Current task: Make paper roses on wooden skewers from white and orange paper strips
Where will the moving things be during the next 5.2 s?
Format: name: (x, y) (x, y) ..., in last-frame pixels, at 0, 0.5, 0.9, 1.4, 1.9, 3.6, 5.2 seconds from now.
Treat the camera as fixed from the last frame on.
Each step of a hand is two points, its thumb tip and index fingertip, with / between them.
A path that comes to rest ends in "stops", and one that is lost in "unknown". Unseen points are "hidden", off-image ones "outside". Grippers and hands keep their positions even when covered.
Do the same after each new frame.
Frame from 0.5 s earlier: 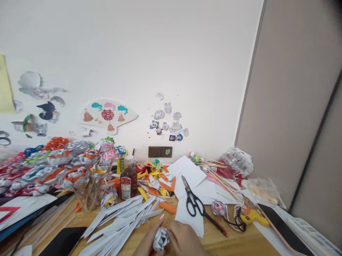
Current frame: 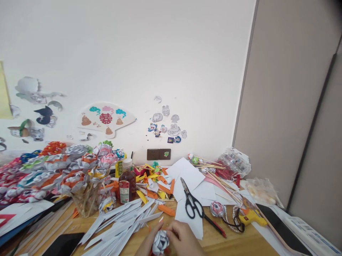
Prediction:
white and orange paper rose: (160, 242) (160, 240) (160, 241) (160, 241) (160, 240) (163, 227) (163, 235)
wooden skewer: hidden (191, 242) (195, 244) (196, 246) (199, 248) (200, 242) (200, 235)
right hand: (169, 233)/(166, 240) (169, 230)/(166, 230) (170, 229)/(168, 232) (169, 232)/(166, 235) (170, 231)/(166, 233) (172, 221)/(173, 234) (168, 227)/(169, 231)

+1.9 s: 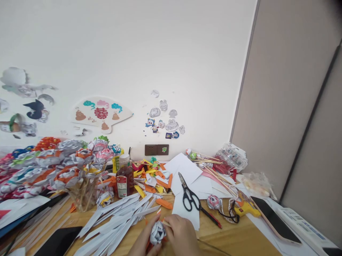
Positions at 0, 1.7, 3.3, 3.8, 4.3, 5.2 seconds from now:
white and orange paper rose: (157, 233) (160, 220) (160, 228) (161, 229) stops
wooden skewer: (195, 239) (196, 234) (196, 227) (198, 228) (198, 231) (200, 234)
right hand: (168, 224)/(163, 226) (169, 214)/(170, 227) (166, 221)/(166, 224) (167, 220)/(168, 227) (163, 223)/(164, 227) (164, 221)/(166, 229)

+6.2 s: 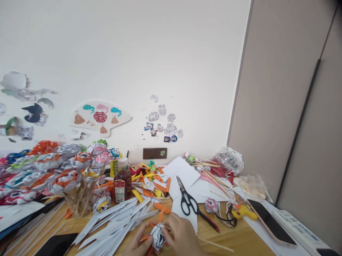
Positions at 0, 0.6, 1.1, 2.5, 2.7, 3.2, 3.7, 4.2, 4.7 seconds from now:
white and orange paper rose: (158, 236) (158, 234) (158, 235) (158, 235) (158, 235) (158, 236) (156, 225) (158, 234) (157, 236)
wooden skewer: (197, 238) (192, 235) (192, 236) (192, 236) (192, 235) (193, 236) (195, 231) (193, 232) (192, 233)
left hand: (154, 234)/(156, 225) (154, 233)/(156, 226) (154, 233)/(157, 226) (155, 233)/(158, 227) (155, 233)/(157, 227) (155, 234)/(156, 227) (154, 233)/(149, 228) (158, 242)/(153, 215) (160, 245)/(151, 225)
right hand: (163, 225)/(164, 229) (165, 227)/(165, 230) (165, 229)/(163, 231) (166, 228)/(163, 230) (166, 226)/(163, 228) (164, 225)/(161, 229) (169, 218)/(166, 212) (167, 223)/(163, 227) (167, 223)/(162, 227)

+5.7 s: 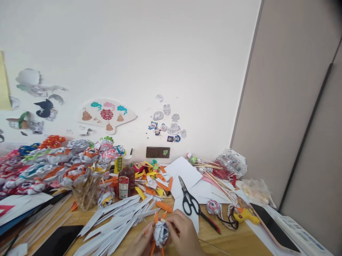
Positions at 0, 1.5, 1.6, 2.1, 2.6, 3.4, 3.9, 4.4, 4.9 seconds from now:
white and orange paper rose: (161, 233) (160, 238) (161, 238) (159, 234) (159, 233) (159, 235) (159, 231) (156, 225) (160, 228)
wooden skewer: (198, 238) (201, 238) (200, 239) (197, 235) (195, 234) (194, 234) (198, 235) (187, 233) (194, 236)
left hand: (154, 226)/(165, 223) (156, 229)/(163, 223) (156, 230)/(163, 223) (155, 227)/(162, 220) (157, 225)/(164, 218) (155, 228)/(161, 217) (155, 225)/(160, 218) (150, 221)/(156, 213) (154, 224)/(157, 220)
right hand: (168, 220)/(164, 227) (166, 225)/(165, 233) (166, 226)/(166, 233) (167, 224)/(166, 224) (166, 224)/(166, 229) (167, 224)/(164, 227) (175, 212)/(169, 210) (168, 218)/(166, 223) (169, 218)/(166, 224)

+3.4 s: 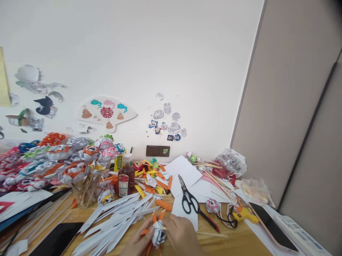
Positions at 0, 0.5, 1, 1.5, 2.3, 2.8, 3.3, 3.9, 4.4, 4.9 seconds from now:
white and orange paper rose: (158, 233) (159, 229) (156, 223) (159, 226) (160, 233) (159, 234) (160, 234) (160, 233) (160, 237) (160, 233)
wooden skewer: (193, 232) (197, 233) (186, 231) (193, 234) (200, 236) (198, 234) (198, 235) (199, 237) (196, 234) (193, 231)
left hand: (154, 226)/(161, 215) (154, 222)/(159, 216) (150, 219)/(155, 211) (153, 222)/(156, 218) (157, 225)/(155, 233) (156, 225)/(153, 233) (156, 225)/(153, 232) (155, 225)/(153, 231) (156, 227)/(153, 232) (154, 224)/(152, 230)
right hand: (166, 222)/(163, 225) (175, 210)/(168, 209) (168, 216)/(165, 221) (168, 217)/(165, 221) (167, 222)/(165, 229) (164, 223)/(164, 228) (166, 222)/(164, 227) (166, 223)/(165, 230) (167, 225)/(165, 232) (166, 221)/(167, 227)

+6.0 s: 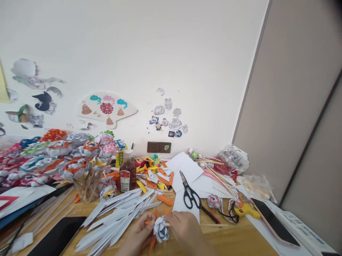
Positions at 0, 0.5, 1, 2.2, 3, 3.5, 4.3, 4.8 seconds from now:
white and orange paper rose: (161, 228) (162, 228) (162, 229) (162, 230) (163, 230) (161, 224) (161, 217) (161, 218)
wooden skewer: (196, 225) (196, 228) (196, 226) (195, 227) (197, 226) (197, 225) (198, 234) (203, 229)
right hand: (166, 220)/(167, 225) (168, 215)/(169, 222) (167, 218)/(170, 227) (168, 218)/(171, 226) (168, 216)/(169, 223) (169, 216)/(165, 214) (170, 215)/(167, 221) (172, 218)/(163, 212)

